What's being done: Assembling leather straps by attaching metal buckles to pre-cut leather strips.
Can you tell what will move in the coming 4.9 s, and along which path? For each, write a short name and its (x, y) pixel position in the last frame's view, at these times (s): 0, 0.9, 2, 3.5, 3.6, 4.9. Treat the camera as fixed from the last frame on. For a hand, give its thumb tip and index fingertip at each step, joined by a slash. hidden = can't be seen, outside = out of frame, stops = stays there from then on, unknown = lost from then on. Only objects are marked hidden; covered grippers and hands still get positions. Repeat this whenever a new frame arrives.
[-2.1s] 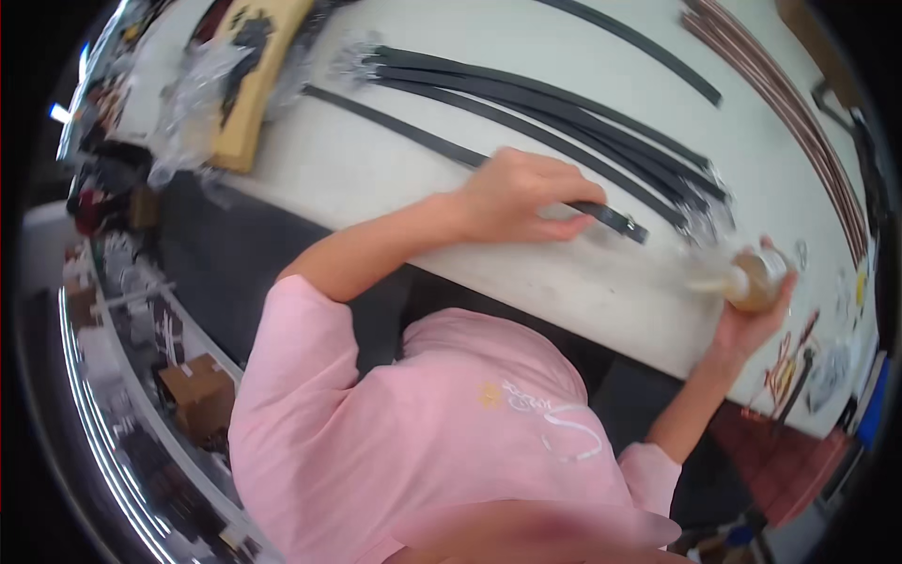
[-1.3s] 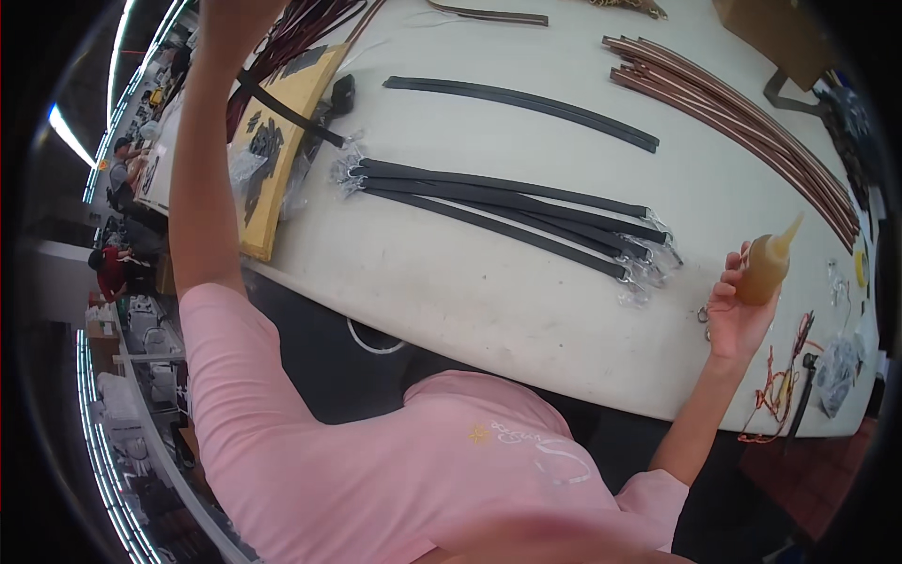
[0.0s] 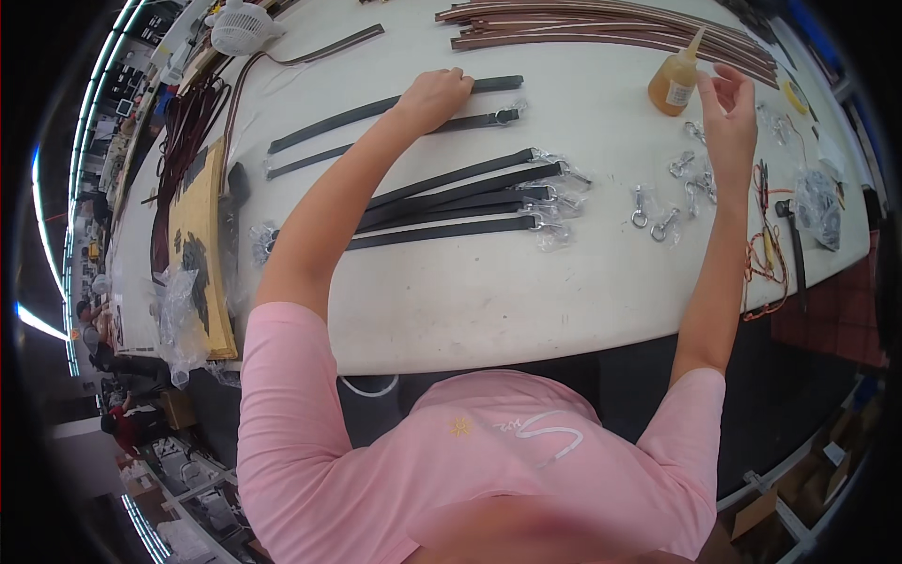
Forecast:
black leather strip: (390, 106) (174, 259) (340, 295) (357, 279) stops
silver metal clasp in plastic wrap: hidden hidden (439, 247) (466, 280) (465, 277) (483, 276)
left hand: (462, 94)/(466, 83) (251, 269)/(248, 242) (427, 241)/(434, 245) (454, 291)/(446, 262) (456, 291)/(446, 258) (464, 291)/(462, 258)
right hand: (692, 78)/(713, 69) (690, 198)/(688, 179) (459, 240)/(438, 223) (464, 274)/(452, 278) (465, 275)/(449, 274) (458, 274)/(464, 274)

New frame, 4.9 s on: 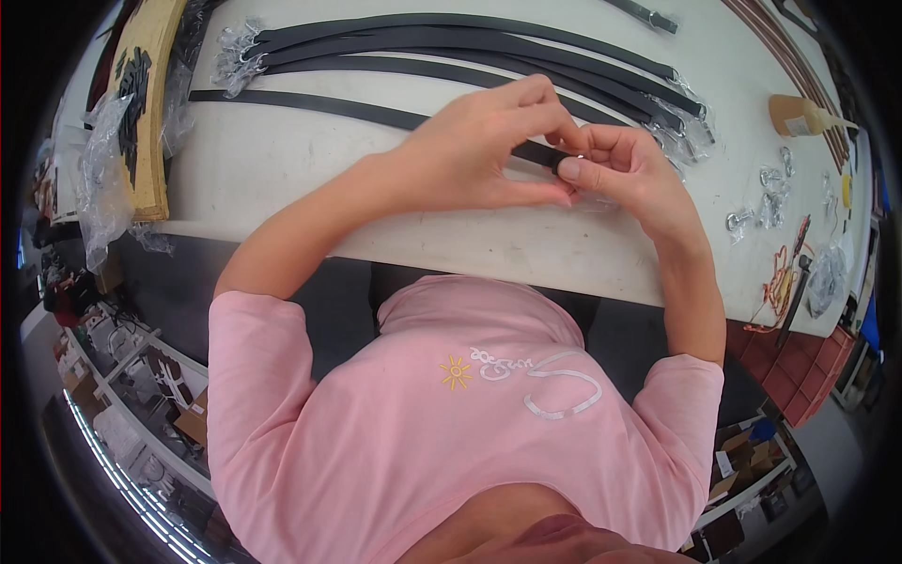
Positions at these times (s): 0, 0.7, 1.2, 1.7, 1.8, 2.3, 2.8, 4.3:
silver metal clasp in plastic wrap: (591, 183) (593, 163) (595, 166) (596, 166) (597, 166) (595, 165) (599, 167) (600, 171)
left hand: (553, 190)/(574, 149) (540, 157)/(551, 133) (544, 158)/(551, 132) (549, 156)/(549, 127) (549, 157)/(549, 128) (549, 156)/(549, 128) (552, 160)/(552, 129) (543, 162)/(550, 137)
right hand: (563, 168)/(556, 167) (570, 151)/(561, 150) (572, 149)/(566, 155) unknown

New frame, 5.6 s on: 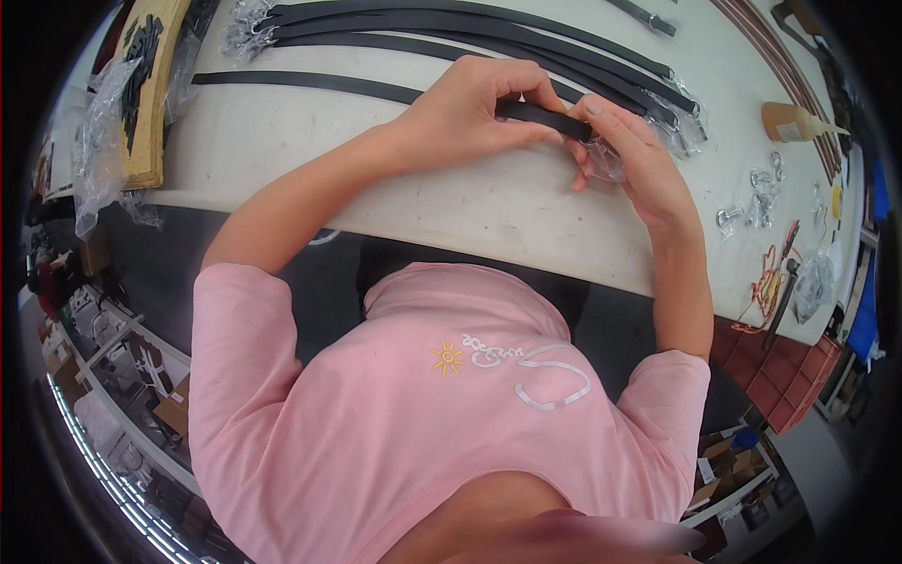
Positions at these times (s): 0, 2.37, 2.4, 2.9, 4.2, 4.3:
black leather strip: (397, 93) (397, 74) (396, 73) (392, 84) (411, 88) (411, 88)
silver metal clasp in plastic wrap: (602, 155) (586, 134) (590, 130) (586, 142) (594, 151) (600, 154)
right hand: (576, 106)/(579, 134) (572, 123)/(567, 115) (577, 121)/(570, 113) (561, 131)/(554, 128) (573, 120)/(587, 138) (574, 111)/(588, 136)

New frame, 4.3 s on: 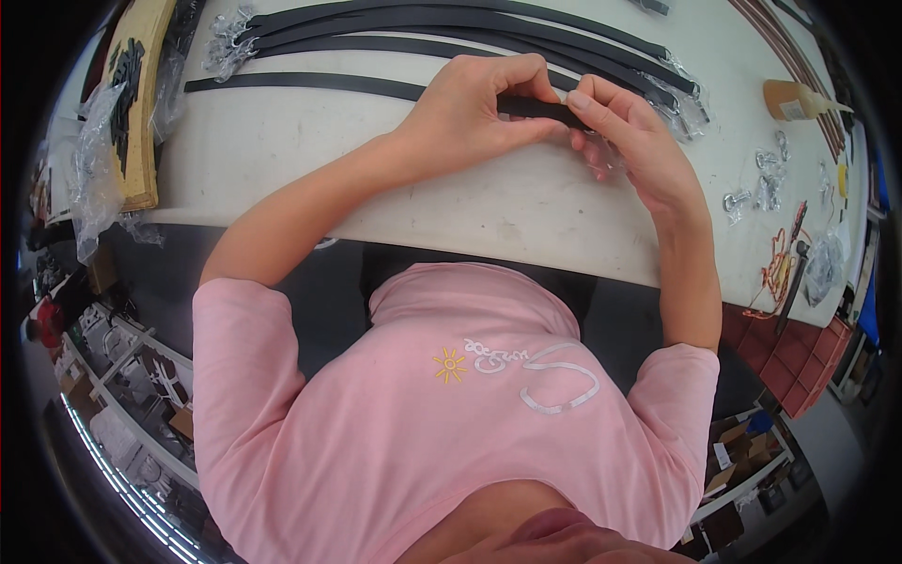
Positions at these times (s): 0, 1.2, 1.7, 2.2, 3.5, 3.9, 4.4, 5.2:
black leather strip: (395, 89) (387, 89) (383, 93) (371, 82) (341, 87) (345, 92) stops
silver metal clasp in plastic wrap: (596, 144) (593, 135) (586, 140) (589, 120) (571, 157) (578, 158) stops
left hand: (550, 128)/(537, 112) (538, 122)/(545, 99) (545, 122)/(534, 123) (546, 72)/(529, 101) (527, 152)/(533, 126) (537, 155)/(536, 128) stops
right hand: (566, 100)/(583, 125) (578, 110)/(566, 102) (568, 116)/(559, 109) (571, 97)/(562, 90) (547, 130)/(554, 146) (556, 122)/(571, 144) (554, 127)/(565, 150) (559, 115)/(573, 146)

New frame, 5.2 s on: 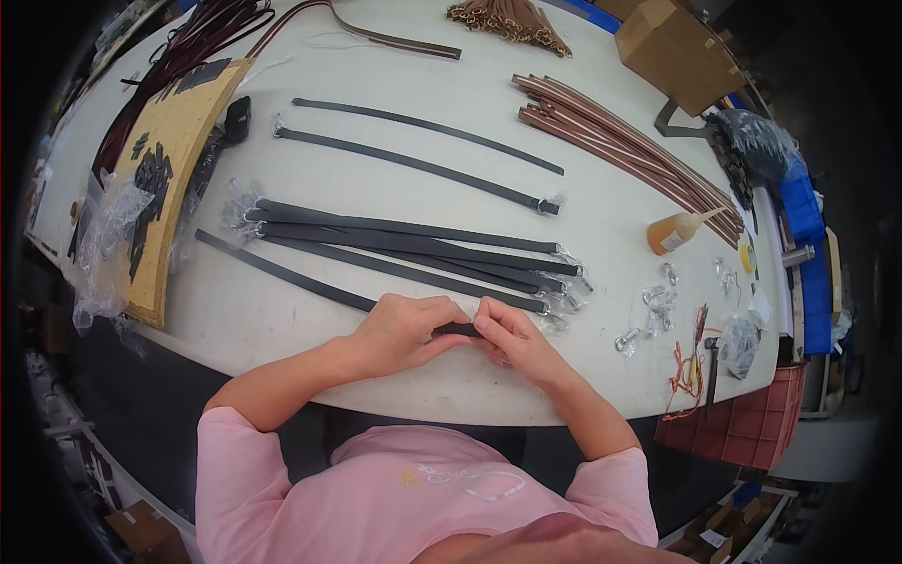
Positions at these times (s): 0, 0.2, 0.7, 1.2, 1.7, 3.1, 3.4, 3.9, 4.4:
black leather strip: (335, 295) (336, 294) (337, 293) (338, 293) (338, 293) (357, 294) (367, 298) stops
silver metal clasp in plastic wrap: (493, 345) (495, 346) (496, 347) (497, 346) (498, 345) (497, 321) (501, 322) (503, 341) (499, 337)
left hand: (464, 343)/(461, 325) (466, 346)/(465, 327) (461, 344)/(465, 325) (465, 344)/(463, 327) (464, 341)/(464, 323) (460, 324)/(460, 309) (459, 325)/(468, 309) (461, 330)/(466, 311) (466, 333)/(471, 313)

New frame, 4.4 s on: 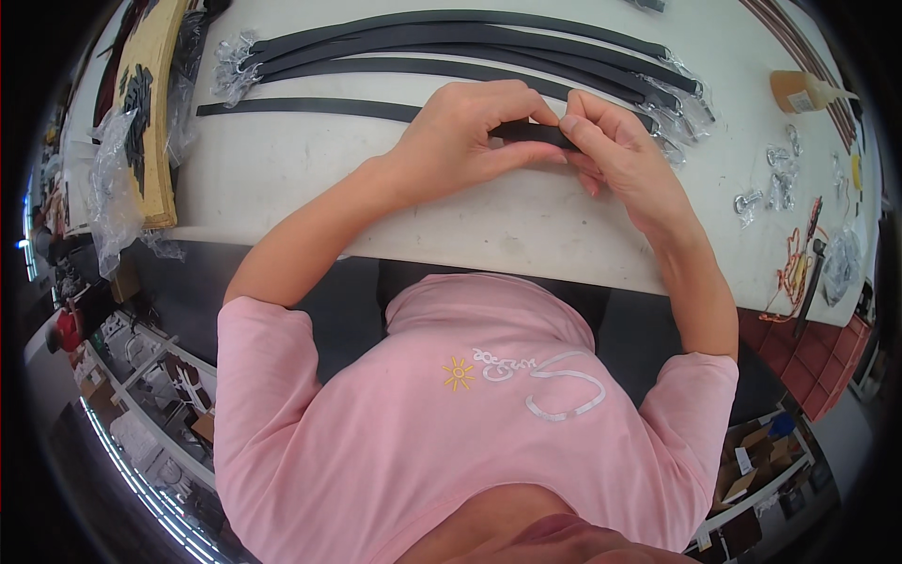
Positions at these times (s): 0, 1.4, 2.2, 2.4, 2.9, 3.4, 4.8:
black leather strip: (395, 111) (384, 109) (370, 128) (368, 133) (364, 132) (368, 135) (443, 147)
silver metal clasp in plastic wrap: (591, 161) (582, 147) (589, 149) (584, 151) (578, 157) (577, 161) (222, 154)
left hand: (542, 153)/(549, 124) (528, 146)/(532, 121) (539, 106)/(542, 122) (543, 116)/(540, 135) (539, 123)/(530, 137) (536, 123)/(533, 138) (276, 161)/(286, 161)
right hand: (564, 117)/(589, 152) (552, 145)/(550, 148) (570, 116)/(572, 145) (568, 123)/(571, 150) (558, 132)/(558, 149) (557, 137)/(556, 154) (620, 177)/(612, 176)

